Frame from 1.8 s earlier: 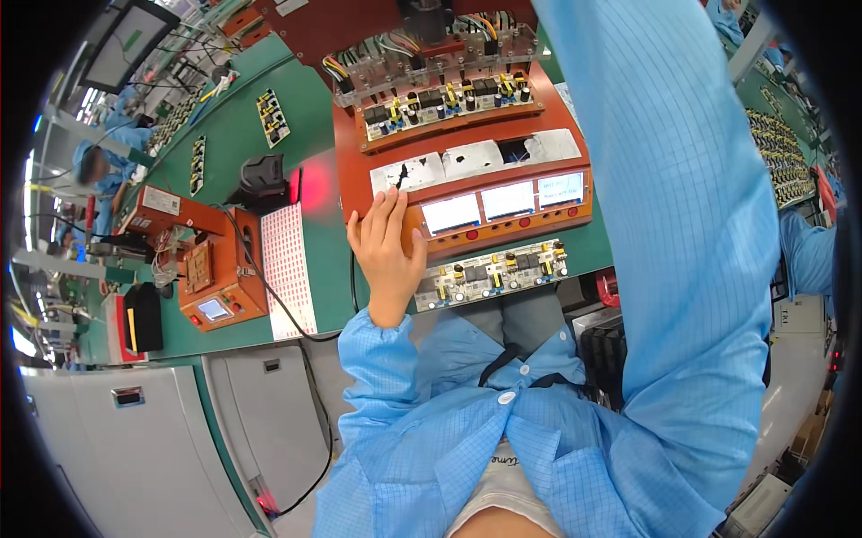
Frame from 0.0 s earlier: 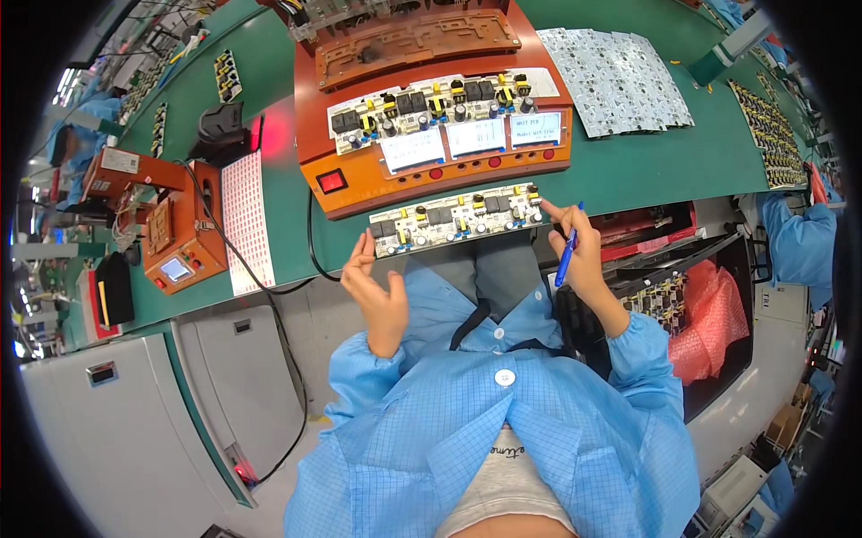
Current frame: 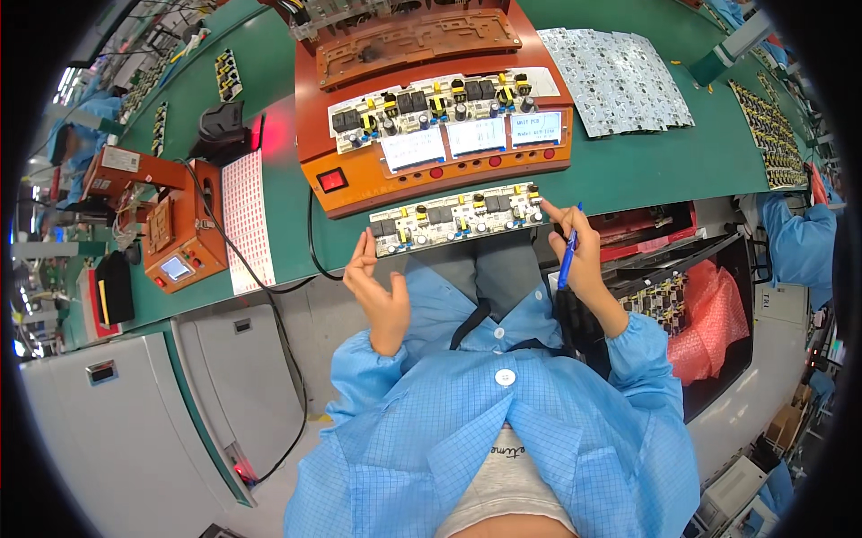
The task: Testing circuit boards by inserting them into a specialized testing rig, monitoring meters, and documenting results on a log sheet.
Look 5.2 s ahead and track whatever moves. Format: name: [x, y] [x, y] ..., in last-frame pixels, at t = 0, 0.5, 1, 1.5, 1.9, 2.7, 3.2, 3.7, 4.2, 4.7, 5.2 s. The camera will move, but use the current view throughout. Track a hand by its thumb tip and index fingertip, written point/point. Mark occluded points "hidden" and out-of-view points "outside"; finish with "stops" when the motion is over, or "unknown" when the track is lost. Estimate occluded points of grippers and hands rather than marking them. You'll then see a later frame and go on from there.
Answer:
circuit board strip with yellow and black components: [431, 110] [431, 110] [431, 110] [434, 110] [460, 166] [454, 215] stops
circuit board strip with yellow and black components: [457, 221] [421, 59] [412, 40] stops
blue pen: [568, 253] [580, 79] [536, 46] [608, 53] [578, 192] [594, 167] [433, 199] [402, 222] [403, 221] [417, 207] [459, 209]
left hand: [388, 273]/[372, 257] [314, 127]/[301, 110] [312, 89]/[299, 77] [367, 156]/[340, 106] [381, 213]/[357, 170] [391, 252]/[367, 209] [397, 252]/[356, 234] [397, 251]/[357, 244] [396, 250]/[356, 242] [395, 250]/[357, 241] [396, 250]/[373, 218]
right hand: [555, 234]/[571, 234] [551, 74]/[572, 73] [530, 29]/[540, 35] outside/[597, 25] [560, 171]/[576, 172] [566, 143]/[594, 157] [400, 216]/[405, 214] [381, 243]/[394, 227] [382, 241]/[396, 224] [390, 231]/[408, 216] [435, 230]/[446, 215]

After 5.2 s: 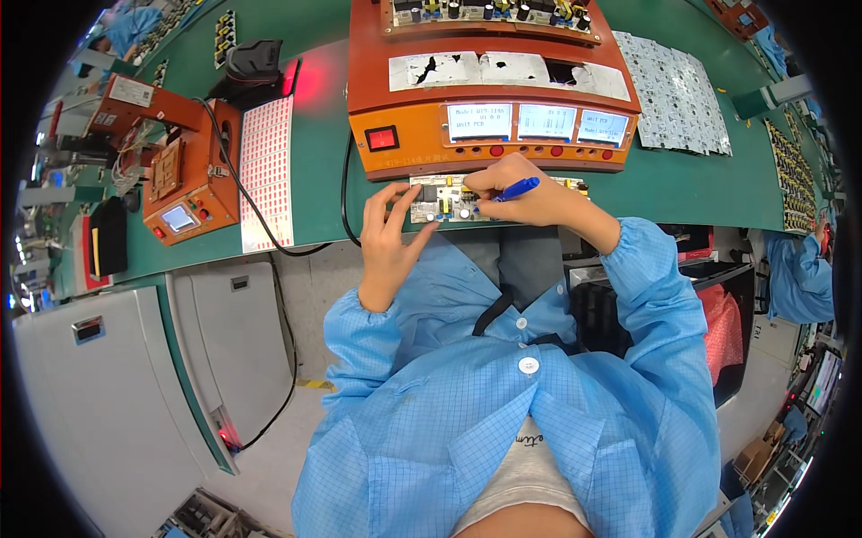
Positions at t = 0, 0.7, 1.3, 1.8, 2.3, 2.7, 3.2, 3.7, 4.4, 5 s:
circuit board strip with yellow and black components: [496, 200] [503, 198] [509, 217] [293, 118] [304, 104] [300, 66] [308, 41] [315, 23] outside outside
blue pen: [510, 192] [579, 195] [674, 214] [691, 244] [687, 255] [687, 261] [685, 263] [685, 262] [681, 210] [629, 58]
left hand: [431, 224]/[415, 187] [424, 225]/[417, 180] [395, 247]/[393, 222] [287, 191]/[295, 188] [291, 158]/[296, 173] [288, 107]/[292, 123] [296, 77]/[299, 97] [307, 53]/[309, 73] [328, 8]/[340, 15] [383, 38]/[381, 9]
right hand: [483, 211]/[496, 197] [546, 208]/[560, 200] [651, 194]/[662, 207] [680, 222]/[686, 235] [675, 234]/[680, 245] [675, 239]/[681, 251] [673, 241]/[680, 254] [672, 241]/[678, 253] [659, 176]/[654, 173] [603, 52]/[610, 37]

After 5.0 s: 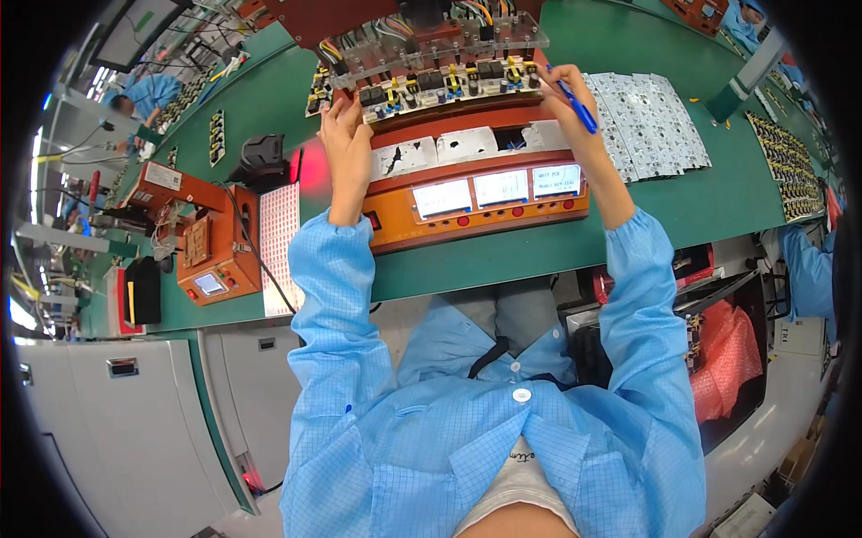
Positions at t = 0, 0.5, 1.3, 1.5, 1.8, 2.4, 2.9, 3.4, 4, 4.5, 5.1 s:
circuit board strip with yellow and black components: [450, 87] [485, 263] stops
blue pen: [572, 101] [586, 292] [611, 284] stops
left hand: [361, 129]/[357, 102] [418, 310]/[406, 271] [401, 261]/[369, 231] [400, 261]/[369, 234] [397, 259]/[368, 233] [394, 260]/[369, 234] [394, 259]/[368, 234] [393, 260]/[368, 234] [362, 220]/[335, 193] [355, 211]/[339, 187] [437, 248]/[414, 208]
right hand: [548, 102]/[551, 86] [574, 296]/[576, 271] [597, 273]/[605, 264] [599, 271]/[606, 263] [598, 271]/[605, 260] [596, 270]/[604, 260] [596, 270]/[603, 259] [597, 271]/[603, 260] [600, 271]/[606, 262] [599, 268]/[605, 259] [594, 269]/[599, 263]

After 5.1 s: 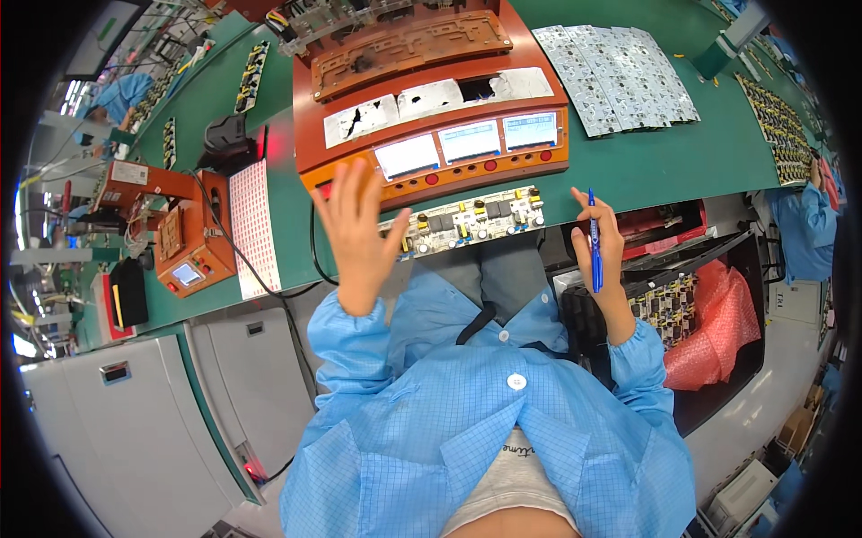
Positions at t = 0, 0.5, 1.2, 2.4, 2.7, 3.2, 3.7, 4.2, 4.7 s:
circuit board strip with yellow and black components: [461, 223] [461, 223] [461, 223] [461, 223] [461, 223] [461, 223] [464, 218] [416, 75] [407, 46]
blue pen: [594, 242] [562, 219] [518, 204] [517, 185] [516, 185] [564, 255] [556, 253] [557, 95] [559, 61]
left hand: [406, 213]/[378, 173] [455, 236]/[438, 194] [466, 228]/[432, 183] [471, 228]/[440, 193] [471, 227]/[440, 182] [384, 265]/[361, 242] [403, 273]/[380, 257] [315, 153]/[299, 144] [309, 99]/[304, 94]
right hand: [579, 228]/[584, 220] [557, 208]/[556, 198] [500, 183]/[531, 171] [501, 164]/[533, 162] [501, 164]/[531, 163] [549, 222]/[559, 222] [541, 236]/[559, 230] [520, 81]/[533, 66] [529, 51]/[538, 36]

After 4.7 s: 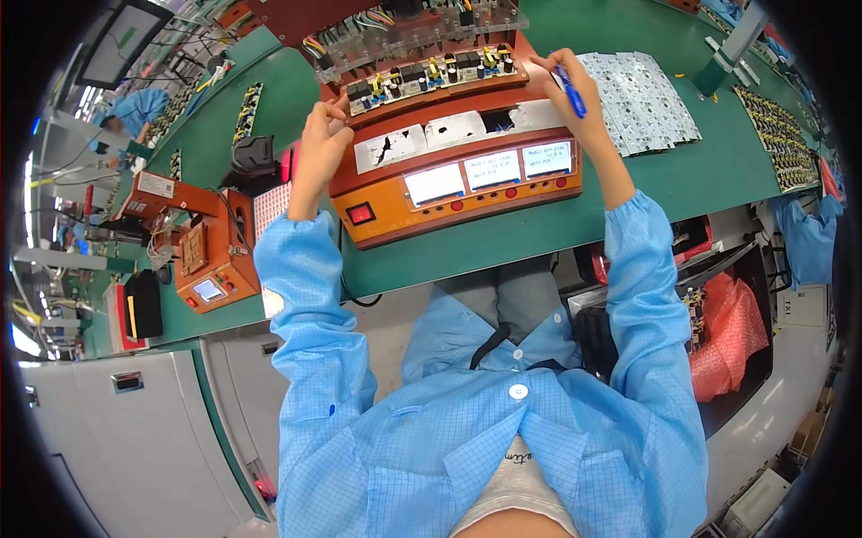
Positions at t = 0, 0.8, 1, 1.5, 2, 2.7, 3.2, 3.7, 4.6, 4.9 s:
blue pen: [571, 91] [485, 218] [389, 173] [405, 224] [701, 333] [569, 221] [509, 255] [519, 256] [527, 259] [527, 258]
white circuit board panel: [597, 108] [597, 108] [597, 108] [597, 108] [597, 108] [597, 108] [559, 96] [565, 106] stops
white circuit board panel: [614, 102] [614, 102] [614, 102] [614, 102] [614, 102] [614, 102] [614, 102] [604, 93] [593, 100] [595, 107]
right hand: [543, 83]/[551, 68] [489, 209]/[478, 189] [392, 165]/[375, 148] [400, 216]/[387, 198] [695, 312]/[700, 310] [606, 222]/[599, 189] [547, 125]/[553, 98] [594, 118]/[598, 97] [591, 115]/[595, 100] [625, 120]/[630, 103]

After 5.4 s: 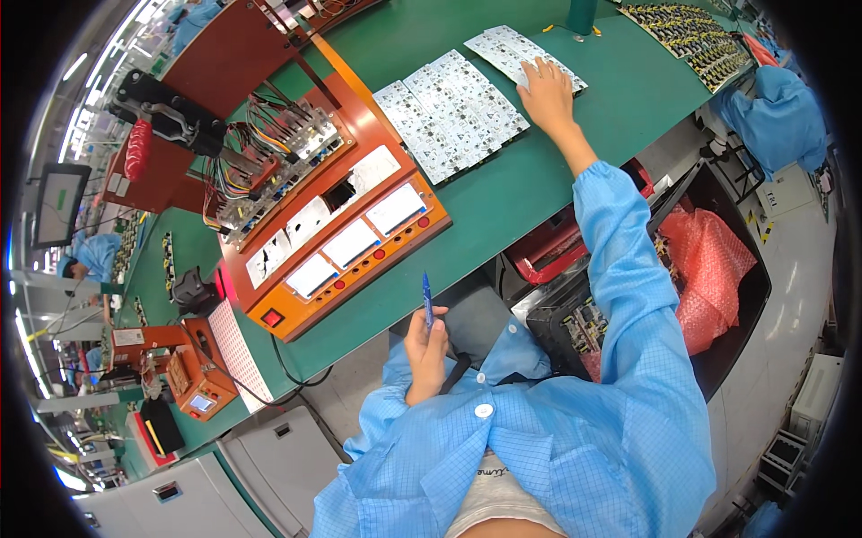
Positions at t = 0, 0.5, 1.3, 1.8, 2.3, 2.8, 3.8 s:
blue pen: [427, 301] [430, 301] [446, 305] [488, 311] [488, 313] [488, 310] [480, 306]
white circuit board panel: [509, 63] [505, 77] [507, 87] stops
white circuit board panel: [536, 58] [534, 65] [536, 75] stops
circuit board strip with yellow and black components: hidden hidden hidden [580, 355] [578, 356] [577, 360] [599, 349]
left hand: [441, 320]/[443, 310] [441, 317]/[445, 307] [455, 321]/[458, 313] [495, 332]/[499, 327] [496, 334]/[498, 329] [495, 331]/[500, 326] [488, 327]/[494, 323]
right hand: [517, 90]/[515, 72] [525, 105]/[520, 88] [630, 157]/[626, 136] [625, 344]/[627, 330] [581, 372]/[587, 354] [585, 386]/[585, 375] [609, 377]/[610, 360]

